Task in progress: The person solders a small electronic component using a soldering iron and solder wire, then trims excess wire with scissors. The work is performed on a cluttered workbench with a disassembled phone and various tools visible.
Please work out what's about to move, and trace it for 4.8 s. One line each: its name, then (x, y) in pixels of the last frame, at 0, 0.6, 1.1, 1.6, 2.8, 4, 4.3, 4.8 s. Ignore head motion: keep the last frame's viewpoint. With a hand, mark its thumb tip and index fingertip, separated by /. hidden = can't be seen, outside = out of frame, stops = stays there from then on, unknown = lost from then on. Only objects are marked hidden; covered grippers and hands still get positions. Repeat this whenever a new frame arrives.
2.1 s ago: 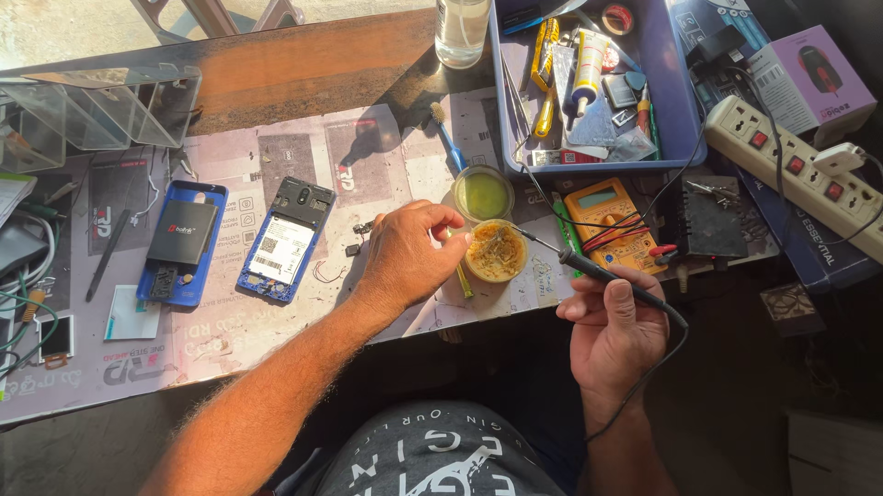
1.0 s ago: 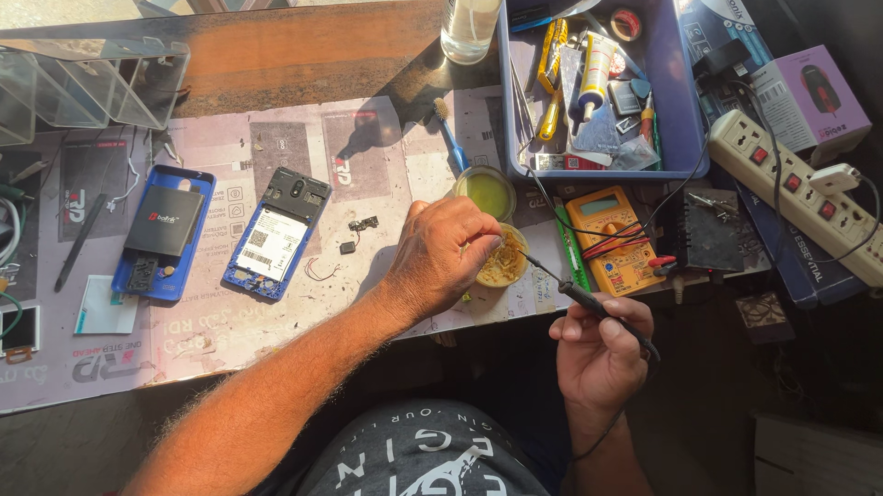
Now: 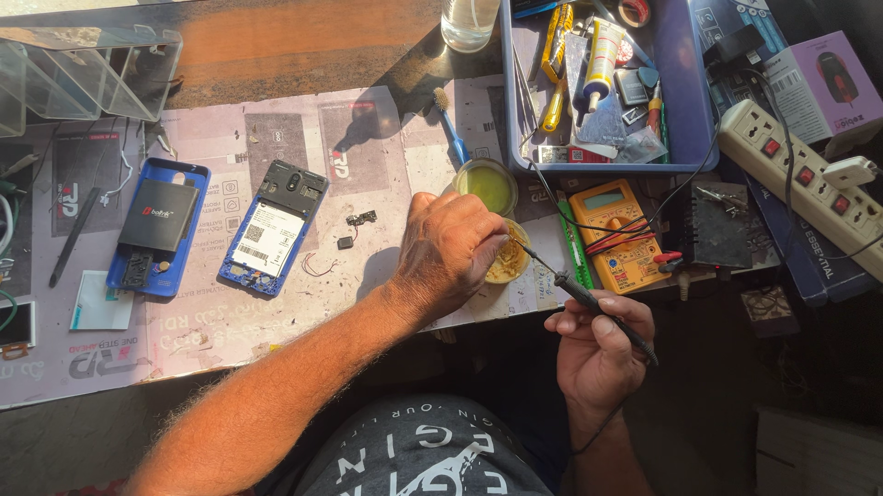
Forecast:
black soldering iron: (575, 291) (575, 290) (575, 289) (577, 289) (539, 354) (501, 345) (521, 324) (466, 372)
left hand: (505, 237)/(499, 236) (507, 237)/(500, 237) (508, 239)/(500, 238) (508, 239)/(501, 239) (369, 303)/(345, 311) (381, 315)/(374, 302) (380, 320)/(374, 306) (381, 336)/(376, 324)
right hand: (604, 323)/(607, 300) (605, 321)/(608, 298) (604, 319)/(608, 298) (607, 321)/(612, 299) (583, 394)/(569, 362) (507, 354)/(501, 327) (531, 323)/(508, 321) (466, 396)/(467, 378)

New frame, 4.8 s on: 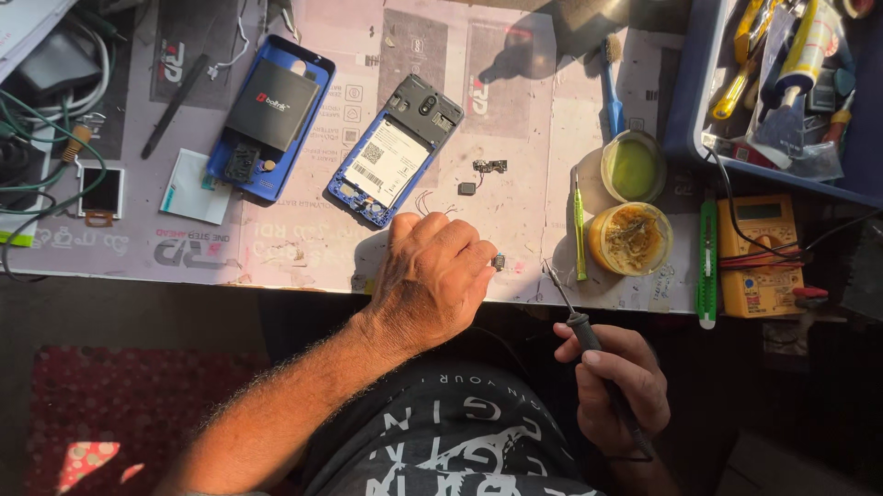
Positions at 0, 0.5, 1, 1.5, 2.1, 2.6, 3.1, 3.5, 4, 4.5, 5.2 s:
black soldering iron: (589, 343) (574, 329) (576, 319) (593, 313) (587, 309) (585, 310) (583, 308) (613, 307) (595, 290) (566, 285) (551, 282)
thin red wire: (432, 208) (432, 208) (432, 208) (432, 208) (432, 208) (432, 208) (467, 204) (497, 201) (524, 295) (511, 287) (508, 277)
left hand: (488, 273)/(489, 259) (496, 262)/(494, 243) (494, 260)/(489, 250) (454, 231)/(452, 216) (440, 192)/(446, 200) (418, 197)/(438, 178) (431, 172)/(434, 146) (493, 215)/(479, 160) (522, 273)/(478, 222) (511, 265)/(463, 214) (503, 256)/(452, 208)
right hand: (581, 367)/(592, 350) (565, 346)/(578, 328) (570, 329)/(591, 309) (587, 319)/(607, 300) (578, 314)/(603, 296) (578, 315)/(600, 298) (571, 312)/(595, 296) (598, 333)/(615, 307) (562, 319)/(581, 297) (530, 306)/(557, 284) (511, 308)/(547, 281)

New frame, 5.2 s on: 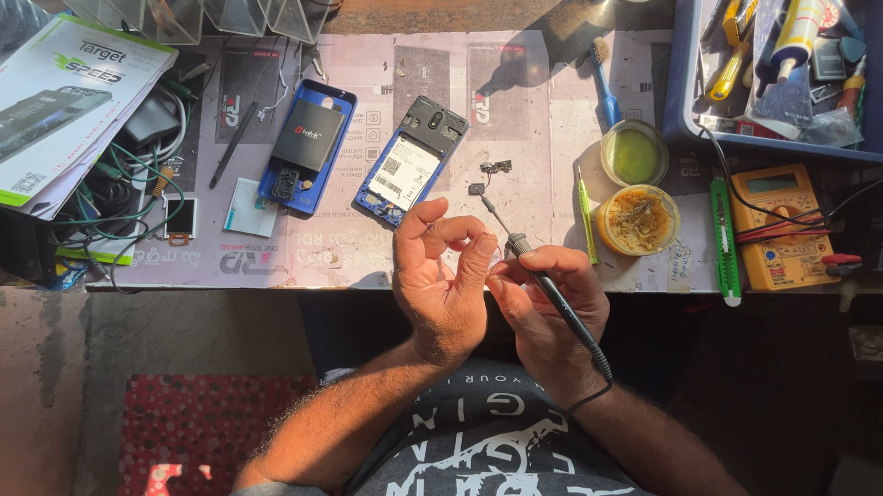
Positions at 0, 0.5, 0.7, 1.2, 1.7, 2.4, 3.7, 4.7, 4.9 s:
black soldering iron: (533, 263) (541, 270) (543, 270) (545, 273) (573, 291) (568, 293) (579, 289) (550, 253) (548, 253)
thin red wire: (497, 262) (495, 255) (496, 257) (489, 259) (494, 257) (511, 281) (500, 241) (507, 255) (509, 257)
left hand: (488, 241)/(443, 206) (484, 260)/(477, 212) (490, 283)/(496, 256) (488, 282)/(492, 274) (495, 277)/(489, 272) (512, 285)/(500, 276) (499, 237)/(489, 233) (499, 247)/(493, 238) (502, 248)/(499, 242)
right hand: (503, 289)/(528, 262) (508, 288)/(536, 271) (510, 291)/(541, 268) (511, 293)/(541, 268) (513, 304)/(570, 288) (517, 287)/(565, 293) (543, 308)/(565, 284) (517, 268)/(534, 244) (517, 272)/(533, 248)

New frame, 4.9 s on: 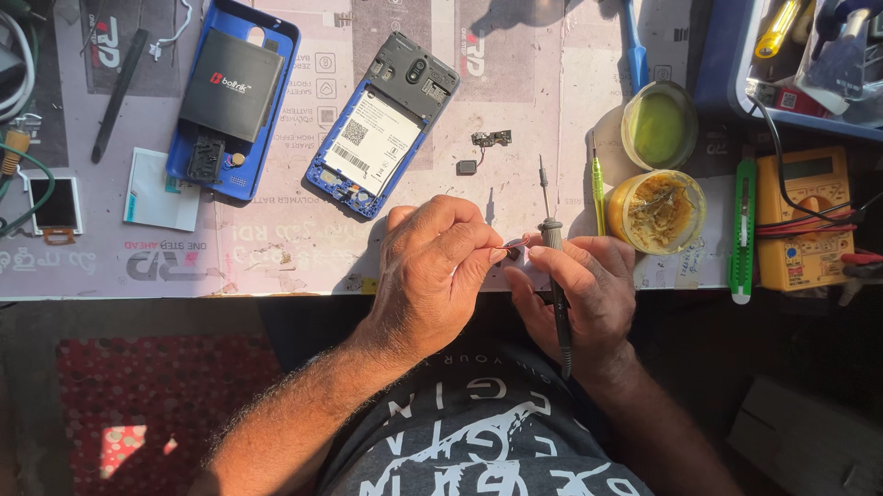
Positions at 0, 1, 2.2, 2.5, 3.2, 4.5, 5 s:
black soldering iron: (555, 256) (562, 273) (602, 295) (605, 320) (555, 267) (525, 236) (555, 251)
thin red wire: (504, 251) hidden (510, 308) (507, 280) (472, 252) (471, 243) (464, 244)
left hand: (500, 251)/(497, 245) (485, 314)/(482, 308) (489, 307)/(491, 299) (500, 284)/(494, 276) (475, 257)/(463, 251) (471, 252)/(457, 243) (468, 251)/(455, 243)
right hand: (512, 270)/(540, 256) (539, 273)/(551, 272) (566, 310)/(591, 294) (571, 331)/(594, 318) (516, 266)/(532, 265) (518, 260)/(504, 243) (505, 272)/(536, 250)

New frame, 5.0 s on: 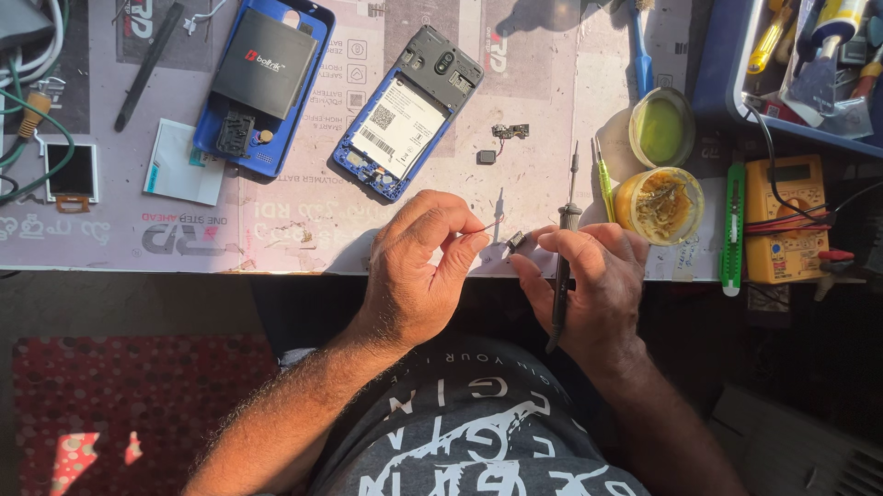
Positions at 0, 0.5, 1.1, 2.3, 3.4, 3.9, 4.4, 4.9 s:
black soldering iron: (566, 240) (560, 226) (552, 232) (595, 275) (595, 323) (586, 318) (584, 317) (581, 309)
thin red wire: (481, 229) (487, 230) (492, 230) (530, 263) (504, 247) stops
left hand: (484, 236)/(473, 227) (487, 238)/(475, 229) (490, 239)/(481, 231) (524, 278)/(511, 277) (506, 246)/(499, 251) (501, 243)/(497, 248) (502, 250)/(497, 248) (500, 252)/(494, 251)
right hand: (515, 261)/(550, 238) (517, 264)/(539, 231) (525, 257)/(532, 243) (536, 282)/(579, 281) (595, 347)/(598, 311) (575, 323)/(588, 298) (566, 317)/(584, 295) (564, 310)/(579, 288)

